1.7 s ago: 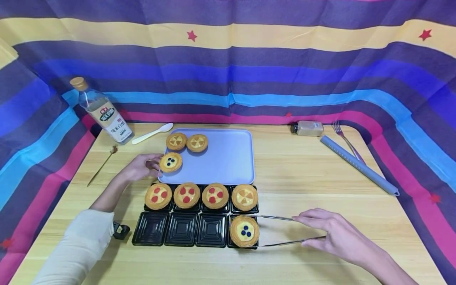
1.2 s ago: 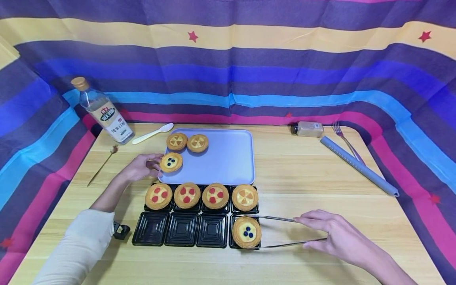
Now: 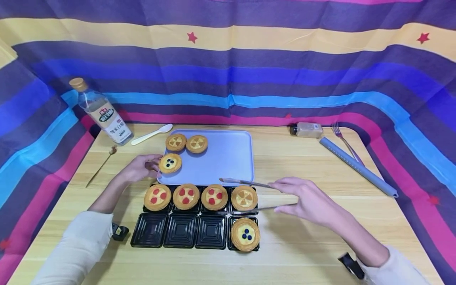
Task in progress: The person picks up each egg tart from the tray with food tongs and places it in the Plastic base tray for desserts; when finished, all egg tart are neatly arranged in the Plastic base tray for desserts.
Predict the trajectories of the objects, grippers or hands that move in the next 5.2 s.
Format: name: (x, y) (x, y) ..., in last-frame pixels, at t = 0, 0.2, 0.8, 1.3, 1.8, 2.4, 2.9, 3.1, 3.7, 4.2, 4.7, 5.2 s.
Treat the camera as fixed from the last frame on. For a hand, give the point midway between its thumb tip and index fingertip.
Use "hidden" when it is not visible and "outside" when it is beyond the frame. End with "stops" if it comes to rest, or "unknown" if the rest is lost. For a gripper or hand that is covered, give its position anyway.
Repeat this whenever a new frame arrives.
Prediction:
metal food tongs: (265, 196) (251, 180) (227, 150) (220, 147) (219, 146) (221, 147) (227, 149) (229, 153) (239, 176) (244, 210) (251, 226) (252, 227)
egg tart with yellow fruit wedges: (197, 144) (197, 144) (197, 144) (197, 144) (197, 144) (199, 145) (202, 146) (203, 149) (206, 174) (204, 210) (210, 229) (212, 231)
right hand: (272, 200) (260, 184) (234, 152) (226, 149) (225, 149) (228, 150) (235, 153) (239, 155) (251, 181) (255, 213) (259, 231) (259, 232)

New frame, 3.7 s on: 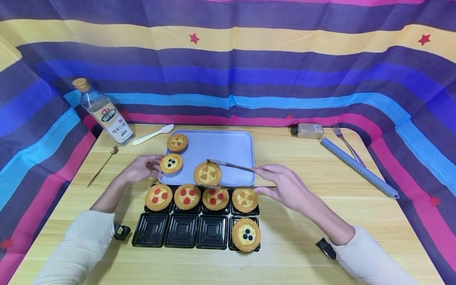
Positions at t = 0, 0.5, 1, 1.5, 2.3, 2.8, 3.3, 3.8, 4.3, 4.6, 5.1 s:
metal food tongs: (240, 177) (245, 210) (252, 226) (253, 227) (250, 227) (241, 204) (214, 171) (201, 163) (197, 163) stops
egg tart with yellow fruit wedges: (207, 174) (205, 210) (212, 229) (213, 231) stops
right hand: (252, 182) (256, 213) (260, 231) (260, 232) (258, 231) (246, 209) (224, 173) (211, 165) (206, 164) stops

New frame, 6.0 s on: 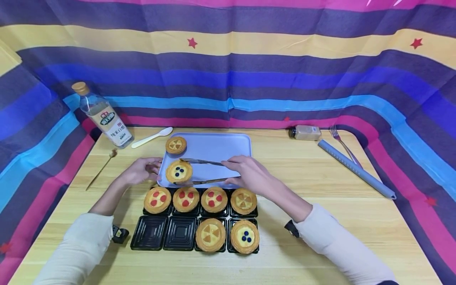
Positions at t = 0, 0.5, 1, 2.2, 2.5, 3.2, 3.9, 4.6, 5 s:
metal food tongs: (208, 172) (215, 194) (212, 215) (211, 226) (211, 227) (211, 198) (205, 148) (197, 144) (193, 145)
blueberry egg tart: (179, 172) (182, 197) (177, 220) (179, 232) stops
right hand: (222, 174) (228, 195) (227, 217) (224, 228) (224, 228) (223, 200) (213, 152) (205, 147) (202, 149)

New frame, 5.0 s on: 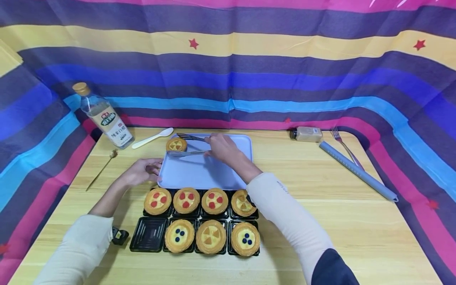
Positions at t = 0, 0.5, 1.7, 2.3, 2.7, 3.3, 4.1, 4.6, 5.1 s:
metal food tongs: (194, 146) (194, 146) (204, 165) (193, 204) (181, 220) (174, 225) (175, 225) (181, 225) (249, 196)
egg tart with yellow fruit wedges: (177, 146) (177, 146) (176, 166) (158, 208) (149, 228) (144, 234) (147, 232) stops
right hand: (203, 150) (204, 150) (214, 168) (205, 205) (193, 220) (184, 226) (185, 224) (194, 225) (261, 204)

